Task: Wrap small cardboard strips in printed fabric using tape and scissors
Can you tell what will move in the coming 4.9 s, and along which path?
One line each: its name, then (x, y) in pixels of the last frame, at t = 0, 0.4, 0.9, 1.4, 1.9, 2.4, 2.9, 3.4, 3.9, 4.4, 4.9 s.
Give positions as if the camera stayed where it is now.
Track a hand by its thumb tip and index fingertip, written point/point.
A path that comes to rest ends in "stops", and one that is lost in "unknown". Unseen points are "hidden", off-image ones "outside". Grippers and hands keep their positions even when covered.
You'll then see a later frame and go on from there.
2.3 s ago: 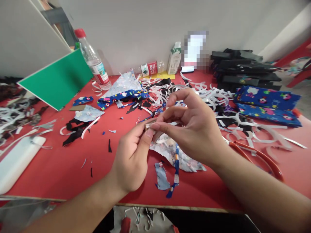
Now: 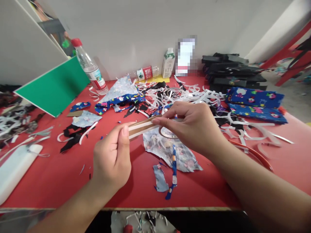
brown cardboard strip: (141, 127) (141, 130) (133, 126) (135, 125) (163, 156) (147, 135) (143, 134) (132, 140) outside (148, 139) (146, 128)
white double-sided tape strip: (140, 125) (141, 126) (133, 121) (135, 119) (165, 154) hidden hidden hidden hidden hidden hidden
left hand: (127, 128)/(138, 122) (129, 135)/(140, 124) (114, 121)/(126, 122) unknown
right hand: (150, 118)/(160, 125) (150, 117)/(158, 123) (152, 117)/(159, 124) (157, 113)/(158, 118) (149, 127)/(149, 129) (147, 131)/(144, 128) (146, 128)/(148, 133) (154, 120)/(153, 112) (160, 111)/(152, 94) (145, 134)/(146, 136) (149, 123)/(150, 133)

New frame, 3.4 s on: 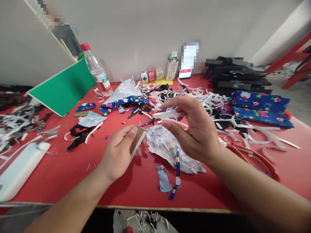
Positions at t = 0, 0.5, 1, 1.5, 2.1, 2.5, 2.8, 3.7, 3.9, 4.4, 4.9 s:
brown cardboard strip: (138, 140) outside (154, 139) (151, 130) (155, 141) (154, 144) (155, 146) (156, 147) stops
right hand: (160, 122)/(158, 114) (164, 113)/(157, 97) (149, 135)/(150, 137) (154, 124)/(154, 135) (152, 134)/(151, 134) (152, 136)/(148, 135) (153, 136)/(149, 137) (155, 138)/(148, 140) (157, 138)/(149, 142) (154, 137)/(149, 141) (156, 137)/(150, 143)

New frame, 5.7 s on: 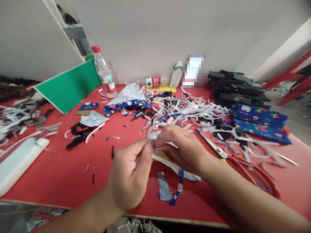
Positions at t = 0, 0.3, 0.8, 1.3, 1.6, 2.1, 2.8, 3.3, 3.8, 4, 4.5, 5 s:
brown cardboard strip: (163, 156) (160, 151) (132, 123) (150, 123) (162, 122) (159, 141) (159, 144) (160, 144) (161, 146) (161, 147) (162, 146) (112, 110)
left hand: (152, 144)/(162, 158) (150, 137)/(158, 150) (121, 118)/(122, 123) (133, 122)/(130, 122) (151, 134)/(147, 131) (153, 128)/(158, 135) (153, 132)/(160, 142) (153, 132)/(161, 141) (152, 134)/(157, 147) (152, 135)/(156, 148) (154, 136)/(158, 148) (108, 118)/(112, 114)
right hand: (156, 145)/(158, 148) (154, 144)/(156, 140) (174, 114)/(175, 116) (167, 115)/(157, 123) (170, 114)/(163, 116) (158, 135)/(152, 133) (157, 136)/(153, 137) (158, 135)/(153, 137) (156, 136)/(154, 137) (157, 136)/(157, 140) (157, 134)/(158, 138) (175, 112)/(173, 117)

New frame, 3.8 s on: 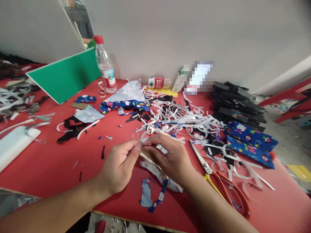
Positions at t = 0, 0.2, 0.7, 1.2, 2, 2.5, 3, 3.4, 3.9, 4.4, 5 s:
brown cardboard strip: (150, 157) (150, 157) (151, 157) (107, 110) (167, 133) (162, 130) (158, 124) (146, 145) (146, 145) (140, 140) (133, 154)
small light blue printed fabric rectangle: (89, 115) (89, 115) (89, 115) (89, 115) (89, 115) (83, 105) (118, 126) (141, 140) (139, 141) (134, 137) (134, 142)
left hand: (143, 144)/(146, 157) (143, 144)/(145, 157) (144, 146)/(147, 157) (102, 118)/(106, 115) (86, 110)/(80, 107) (84, 106)/(79, 103) (109, 118)/(113, 116) (128, 137)/(132, 134) (133, 137)/(136, 134) (129, 134)/(131, 129) (134, 134)/(134, 137)
right hand: (147, 145)/(144, 147) (148, 145)/(146, 150) (148, 144)/(148, 149) (171, 122)/(168, 126) (172, 128)/(161, 137) (162, 130)/(157, 126) (161, 133)/(158, 122) (143, 156)/(145, 139) (146, 156)/(147, 129) (161, 133)/(151, 120) (143, 152)/(139, 148)

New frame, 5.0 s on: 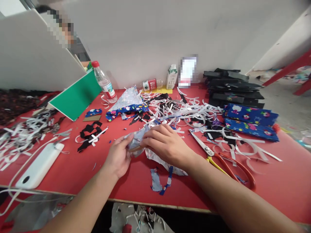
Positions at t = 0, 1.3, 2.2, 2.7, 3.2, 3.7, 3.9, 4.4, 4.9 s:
brown cardboard strip: (138, 148) (161, 149) (169, 137) (166, 157) (150, 167) (151, 168) stops
large light blue printed fabric: (163, 161) (151, 148) (150, 153) stops
small light blue printed fabric rectangle: (138, 139) (106, 129) stops
left hand: (137, 132)/(137, 135) (142, 140)/(145, 140) (151, 139)/(153, 127) (153, 211)/(156, 173) (146, 216)/(144, 177) (143, 212)/(144, 178) (141, 212)/(143, 178) (140, 172)/(149, 167) (138, 171)/(150, 167)
right hand: (146, 145)/(142, 143) (155, 157)/(156, 149) (166, 142)/(167, 141) (161, 169)/(164, 153) (152, 171)/(149, 161) (151, 171)/(147, 162) (152, 170)/(148, 162) (155, 176)/(153, 155) (167, 176)/(164, 158)

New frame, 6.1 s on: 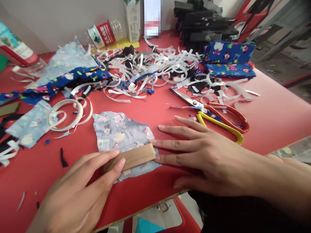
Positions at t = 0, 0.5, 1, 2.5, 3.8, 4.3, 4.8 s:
brown cardboard strip: (131, 159) (133, 158) (134, 157) (126, 165) hidden (218, 95) (176, 117)
large light blue printed fabric: (124, 139) (124, 139) (124, 139) (124, 139) (134, 137) (136, 159) (145, 172)
left hand: (110, 172)/(125, 160) (110, 174)/(125, 164) (108, 175)/(123, 155) (121, 177)/(111, 137) (124, 179)/(126, 144) (133, 212)/(131, 171) (140, 174)/(138, 146)
right hand: (172, 181)/(152, 158) (175, 180)/(153, 160) (181, 180)/(155, 159) (124, 173)/(117, 161) unknown

